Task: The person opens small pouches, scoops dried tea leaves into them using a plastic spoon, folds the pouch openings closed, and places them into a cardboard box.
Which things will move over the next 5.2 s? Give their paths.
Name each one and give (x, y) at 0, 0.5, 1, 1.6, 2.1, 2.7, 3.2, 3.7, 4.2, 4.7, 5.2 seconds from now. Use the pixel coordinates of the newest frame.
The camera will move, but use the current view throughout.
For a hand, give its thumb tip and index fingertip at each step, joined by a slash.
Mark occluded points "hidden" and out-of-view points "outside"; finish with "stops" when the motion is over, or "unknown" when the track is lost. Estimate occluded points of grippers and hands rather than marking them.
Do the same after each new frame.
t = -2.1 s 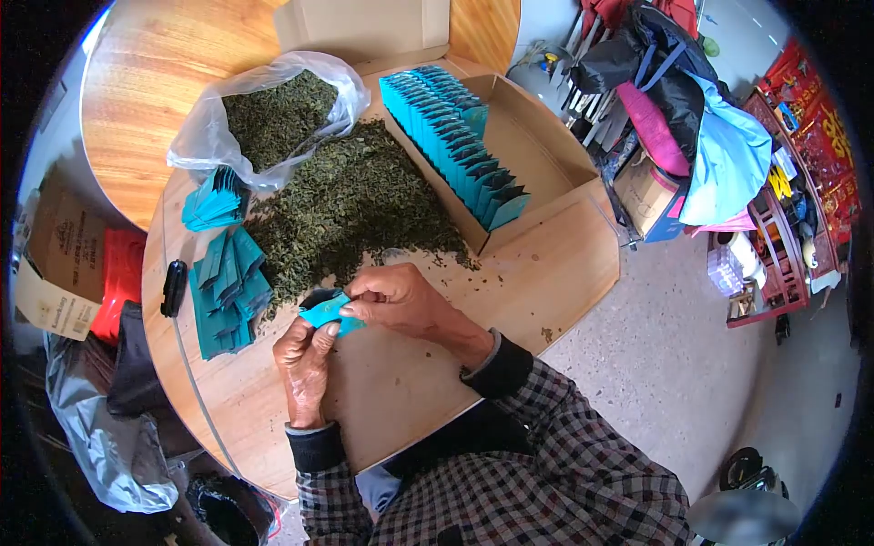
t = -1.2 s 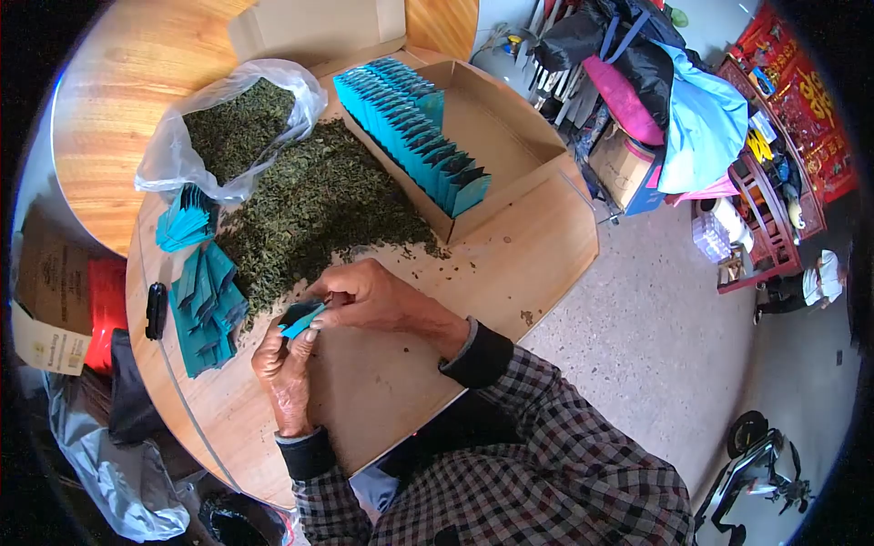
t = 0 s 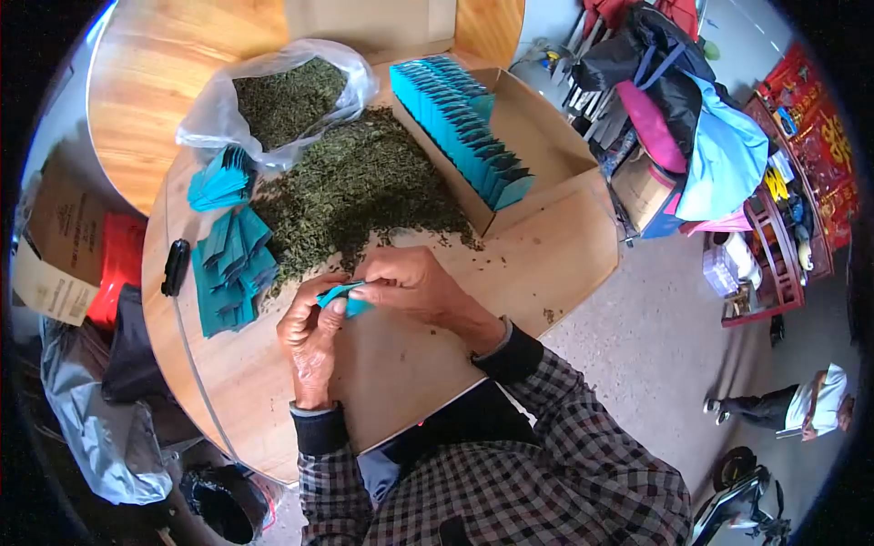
teal foil pouch: (344, 298) (349, 294) (552, 117) (486, 111) (486, 112) (489, 114) hidden hidden hidden hidden hidden
teal foil pouch: hidden hidden hidden hidden hidden hidden (247, 233) (247, 233) (230, 246) (327, 235) (399, 294)
left hand: (344, 297)/(341, 285) (325, 312)/(311, 281) (348, 299)/(343, 286) (346, 294)/(338, 284) (348, 295)/(339, 284) (346, 298)/(338, 284) (342, 296)/(335, 284) (350, 299)/(348, 297) (352, 299)/(346, 300) (309, 299)/(240, 279) (384, 331)/(357, 288)
right hand: (360, 296)/(367, 289) (369, 291)/(367, 280) (574, 110)/(569, 114) (488, 117)/(489, 121) (483, 131)/(476, 114) (485, 135)/(482, 122) (529, 116)/(521, 102) (227, 255)/(220, 232) (216, 251)/(223, 244) (344, 236)/(340, 244) (399, 276)/(399, 279)

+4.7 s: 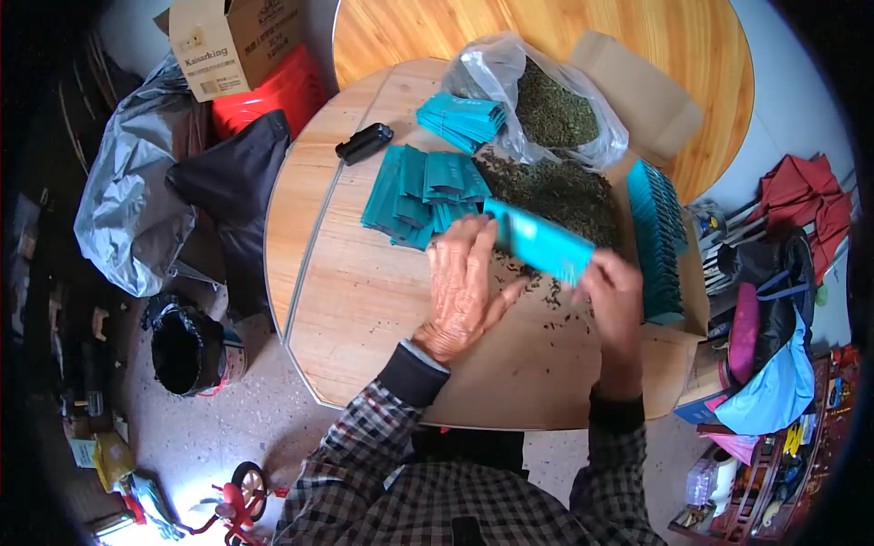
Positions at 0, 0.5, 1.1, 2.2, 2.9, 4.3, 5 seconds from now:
teal foil pouch: (542, 244) (546, 326) (544, 332) (533, 318) (528, 312) (477, 241) (466, 235)
clear plastic spoon: (572, 285) (572, 285) (572, 285) (572, 285) (572, 285) (572, 285) (508, 275)
left hand: (518, 282)/(498, 223) (536, 347)/(546, 302) (536, 353)/(544, 317) (531, 339)/(543, 301) (531, 334)/(539, 294) (496, 269)/(486, 235) (489, 259)/(476, 232)
right hand: (581, 264)/(572, 266) (572, 316)/(565, 317) (555, 323)/(553, 310) (541, 351)/(537, 341) (552, 340)/(549, 337) (584, 318)/(592, 303) (524, 278)/(519, 277)

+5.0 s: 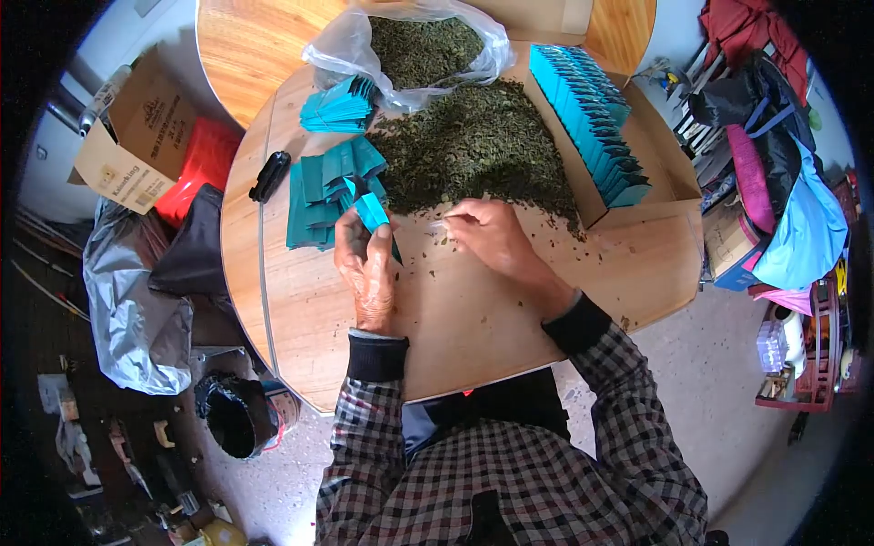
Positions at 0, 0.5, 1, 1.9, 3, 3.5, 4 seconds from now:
teal foil pouch: (370, 212) (408, 214) (436, 225) (442, 227) (447, 229) (442, 226) (437, 224)
clear plastic spoon: (441, 225) (492, 198) (504, 196) (503, 216) (478, 214) (478, 210) (481, 198)
left hand: (385, 226)/(369, 207) (417, 231)/(393, 206) (434, 244)/(419, 212) (442, 246)/(425, 213) (447, 247)/(430, 216) (445, 242)/(426, 211) (440, 241)/(418, 211)
right hand: (448, 223)/(446, 224) (513, 200)/(513, 196) (528, 203)/(525, 193) (526, 226)/(522, 218) (487, 202)/(482, 206) (496, 193)/(490, 197) (525, 180)/(518, 185)

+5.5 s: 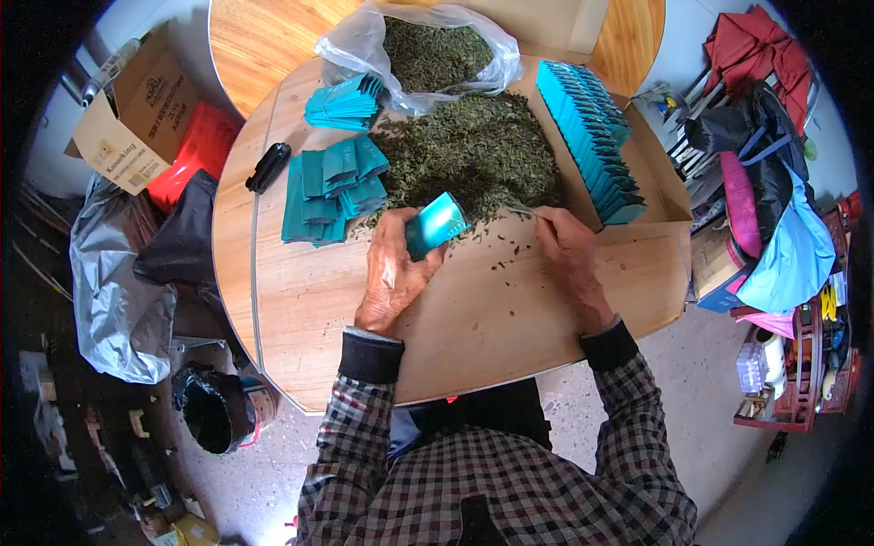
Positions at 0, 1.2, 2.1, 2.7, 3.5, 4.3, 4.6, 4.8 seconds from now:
teal foil pouch: (434, 227) (440, 229) (442, 231) (435, 227) (425, 221) (411, 214) (418, 218) (426, 222)
clear plastic spoon: (513, 209) (494, 221) (476, 214) (474, 209) (482, 191) (487, 201) (487, 202) (498, 212)
left hand: (436, 242)/(415, 213) (439, 247)/(421, 215) (439, 247)/(424, 215) (436, 243)/(417, 211) (431, 240)/(407, 211) (419, 234)/(393, 208) (426, 235)/(400, 210) (430, 238)/(408, 211)
right hand: (541, 218)/(541, 208) (520, 232)/(517, 223) (487, 203)/(480, 207) (501, 196)/(494, 200) (529, 185)/(518, 187) (511, 197)/(509, 194) (513, 206)/(511, 199) (526, 219)/(525, 207)

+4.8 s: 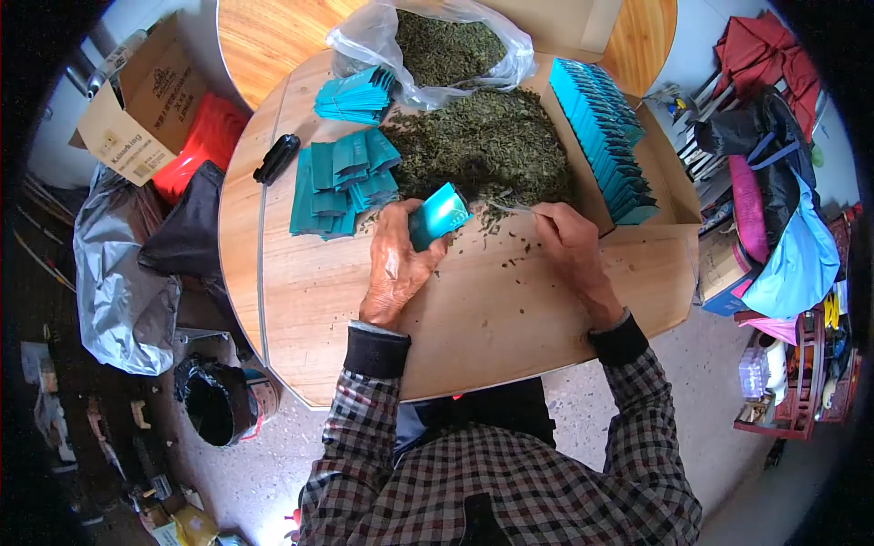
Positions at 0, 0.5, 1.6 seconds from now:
clear plastic spoon: (511, 209) (509, 216) (483, 207)
right hand: (539, 217)/(537, 205) (537, 225)/(537, 216) (499, 192)/(492, 196)

